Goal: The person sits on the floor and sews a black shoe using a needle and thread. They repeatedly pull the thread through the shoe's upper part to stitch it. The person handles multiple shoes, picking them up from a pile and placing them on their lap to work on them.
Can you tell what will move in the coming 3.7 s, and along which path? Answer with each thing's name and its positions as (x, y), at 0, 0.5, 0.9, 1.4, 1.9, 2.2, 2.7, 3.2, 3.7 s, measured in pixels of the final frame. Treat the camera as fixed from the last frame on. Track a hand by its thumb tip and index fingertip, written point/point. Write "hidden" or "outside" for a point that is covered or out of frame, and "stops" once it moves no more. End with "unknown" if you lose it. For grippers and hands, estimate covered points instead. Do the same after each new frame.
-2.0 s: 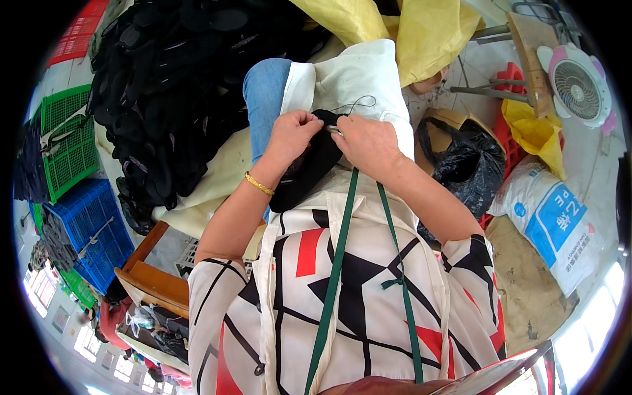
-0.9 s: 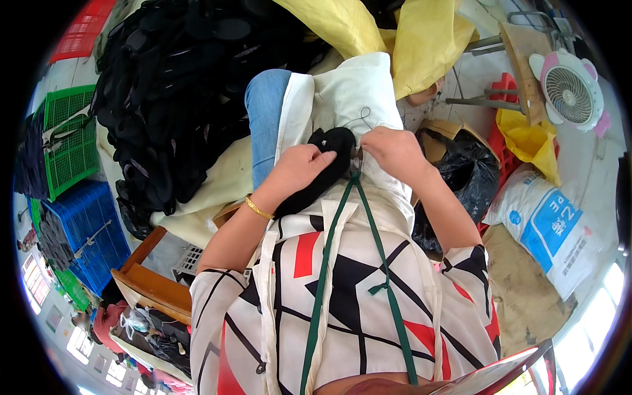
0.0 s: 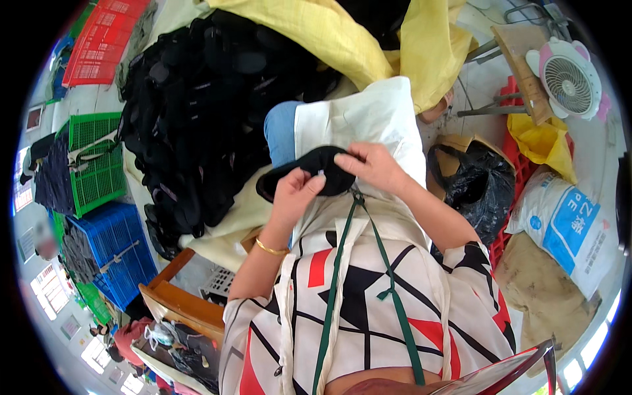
needle with black thread: hidden hidden (321, 145) (316, 139) (313, 127) (304, 119) (297, 116) hidden hidden
large yellow sack: (380, 54) (380, 54) (380, 54) (380, 54) (380, 54) (380, 54) (312, 4) outside (364, 17)
left hand: (321, 179)/(320, 178) (292, 156)/(286, 145) (313, 155)/(318, 150) (298, 141)/(307, 145) (293, 121)/(301, 121) (293, 116)/(302, 120) (303, 123)/(301, 124) (302, 122)/(299, 123) (303, 114)/(300, 115)
right hand: (339, 161)/(350, 164) outside/(384, 8) (324, 151)/(318, 132) (330, 143)/(326, 130) (335, 120)/(332, 118) (327, 123)/(325, 119) outside outside outside

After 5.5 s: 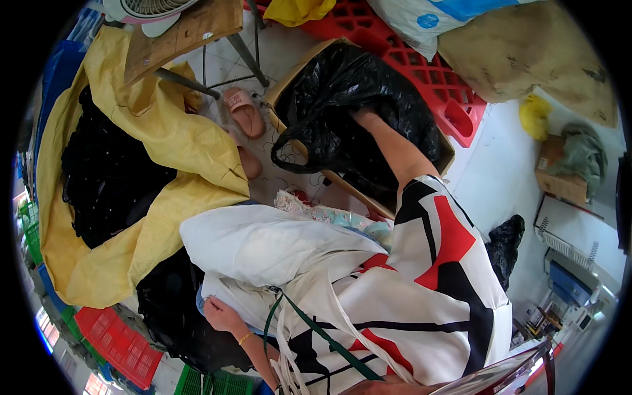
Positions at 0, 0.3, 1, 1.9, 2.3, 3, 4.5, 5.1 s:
needle with black thread: hidden hidden hidden (216, 314) (215, 341) (234, 337) (249, 329) (264, 335)
bunch of small black bows: hidden hidden (376, 132) (254, 310) stops
small black bow: hidden hidden hidden hidden hidden (231, 339) (250, 330) (266, 345)
left hand: (210, 295)/(209, 297) (211, 300)/(210, 302) (208, 294)/(208, 296) (227, 310)/(226, 317) (221, 338)/(225, 345) (235, 340)/(242, 341) (256, 333)/(250, 330) (269, 343)/(261, 345)
right hand: (345, 112)/(352, 97) (329, 122)/(336, 116) (370, 123)/(372, 121) (265, 323)/(234, 312) (280, 322)/(254, 313) (235, 338)/(234, 334) (249, 328)/(247, 322) (266, 332)/(265, 330)

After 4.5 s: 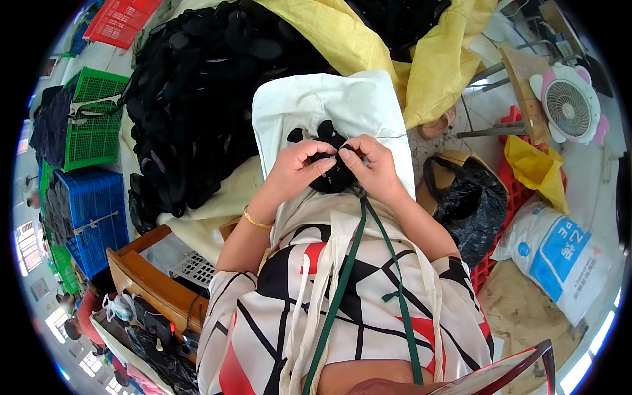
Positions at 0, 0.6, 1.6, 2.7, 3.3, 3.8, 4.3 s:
needle with black thread: (336, 154) (346, 176) (343, 190) (337, 185) (428, 117) (329, 116) (335, 118)
small black bow: (334, 155) (329, 181) (328, 190) (330, 176) (304, 146) (344, 124) (347, 124)
left hand: (330, 164)/(331, 155) (331, 184)/(332, 174) (332, 196)/(334, 187) (337, 182)/(335, 172) (311, 150)/(307, 145) (253, 125)/(252, 123) (255, 137)/(256, 142)
right hand: (343, 155)/(345, 151) (359, 178)/(355, 176) (350, 191)/(345, 192) (337, 196)/(334, 193) (443, 86)/(440, 86) (337, 130)/(338, 127) (342, 130)/(344, 127)

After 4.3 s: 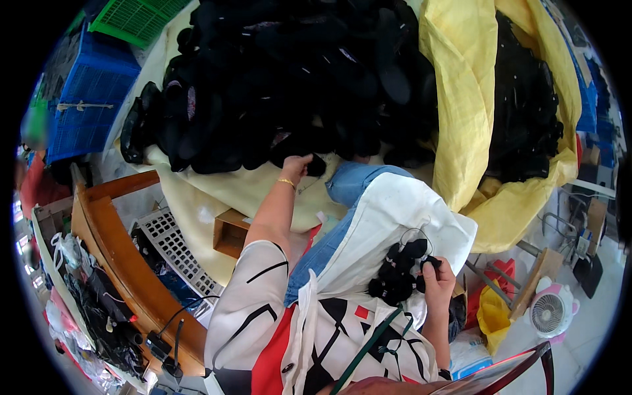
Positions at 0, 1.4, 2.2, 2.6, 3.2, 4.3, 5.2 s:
needle with black thread: (425, 247) (397, 283) (377, 284) (377, 283) (374, 282) (444, 298) (465, 289)
small black bow: (431, 264) (394, 287) hidden hidden hidden (414, 274) (399, 278)
black cloth shoe: (299, 153) (362, 275) (361, 271) (362, 271) (361, 271) (421, 253) (408, 260)
left hand: (312, 155)/(308, 159) (374, 292)/(378, 273) (373, 278)/(373, 266) (373, 279)/(373, 267) (371, 280)/(373, 268) (407, 286)/(406, 272) (406, 288)/(403, 278)
right hand: (424, 265)/(426, 261) (390, 293)/(387, 287) (381, 293)/(377, 289) (381, 293)/(377, 289) (377, 289)/(377, 284) (460, 294)/(451, 294) (464, 292)/(462, 292)

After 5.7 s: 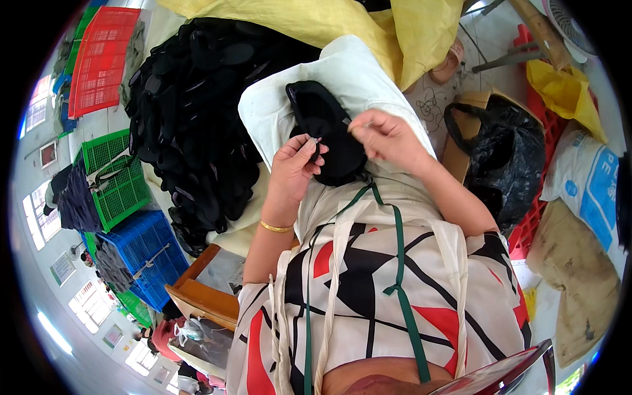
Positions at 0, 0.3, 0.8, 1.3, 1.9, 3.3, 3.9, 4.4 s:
needle with black thread: (348, 123) (326, 142) (326, 142) (341, 141) (336, 142) (366, 92) (327, 122) (330, 169)
small black bow: (315, 145) (317, 145) (318, 145) (327, 146) (325, 145) (331, 154) (317, 168) (328, 177)
left hand: (309, 141)/(316, 138) (309, 140)/(317, 138) (310, 141)/(316, 138) (321, 144)/(321, 139) (328, 141)/(328, 141) (337, 156)/(332, 149) (320, 172)/(318, 162) (323, 190)/(326, 179)
right hand: (359, 131)/(354, 128) (342, 148)/(336, 144) (341, 147)/(336, 143) (342, 147)/(343, 150) (334, 139)/(337, 136) (373, 62)/(373, 80) (332, 129)/(329, 131) (344, 171)/(339, 166)

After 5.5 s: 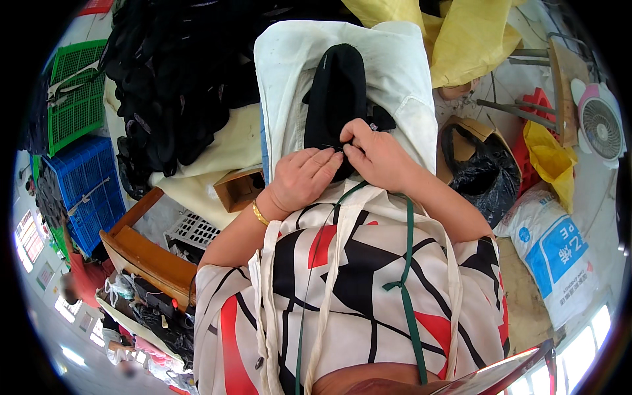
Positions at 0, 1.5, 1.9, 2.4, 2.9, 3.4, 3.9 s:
needle with black thread: (344, 144) (340, 139) (340, 152) (337, 147) (335, 146) (326, 138) (327, 112)
black cloth shoe: (336, 109) (347, 111) (344, 110) stops
left hand: (330, 168)/(339, 155) (328, 155)/(330, 145) (324, 155)/(327, 147) (318, 157)/(328, 148) (323, 155)/(324, 144) (319, 163)/(330, 149) (326, 155)/(328, 145)
right hand: (347, 148)/(346, 138) (352, 146)/(350, 140) (355, 162)/(351, 154) (344, 158)/(347, 151) (340, 148)/(344, 150) (334, 135)/(337, 135) (323, 96)/(325, 107)

